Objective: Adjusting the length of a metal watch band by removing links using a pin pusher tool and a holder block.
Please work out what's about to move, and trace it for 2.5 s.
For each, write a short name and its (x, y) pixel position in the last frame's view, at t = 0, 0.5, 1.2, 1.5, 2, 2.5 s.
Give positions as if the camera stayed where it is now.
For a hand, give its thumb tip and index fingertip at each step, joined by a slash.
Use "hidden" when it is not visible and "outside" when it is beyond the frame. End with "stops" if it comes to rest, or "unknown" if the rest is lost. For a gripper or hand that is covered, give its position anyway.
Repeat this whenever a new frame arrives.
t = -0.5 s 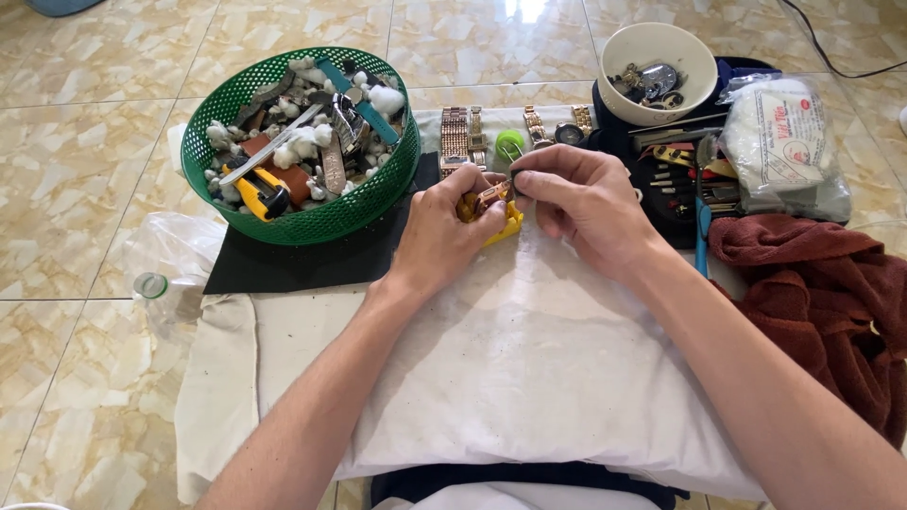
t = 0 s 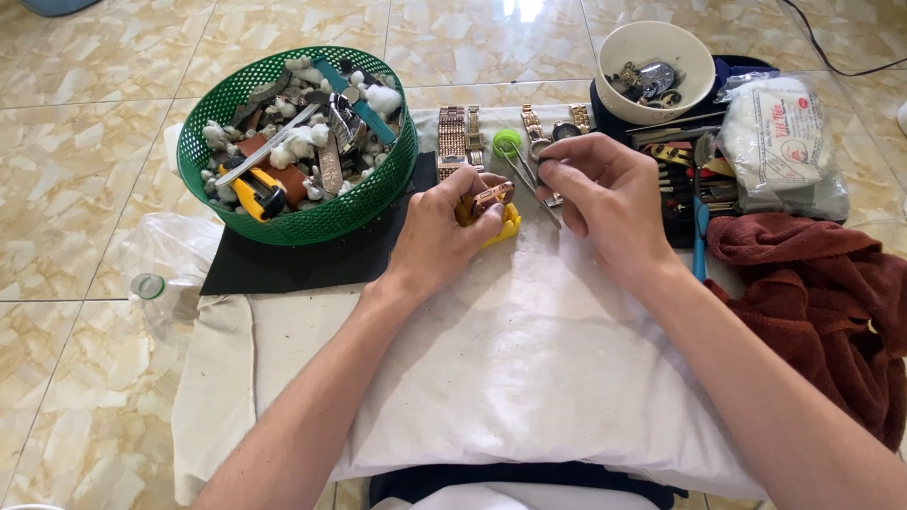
small dark pin tool: (541, 166) (516, 202) (546, 179) hidden hidden hidden
right hand: (548, 171)/(545, 154) (523, 201)/(520, 187) (547, 185)/(545, 170) (576, 189)/(570, 183) (559, 200)/(555, 194) (568, 188)/(562, 183)

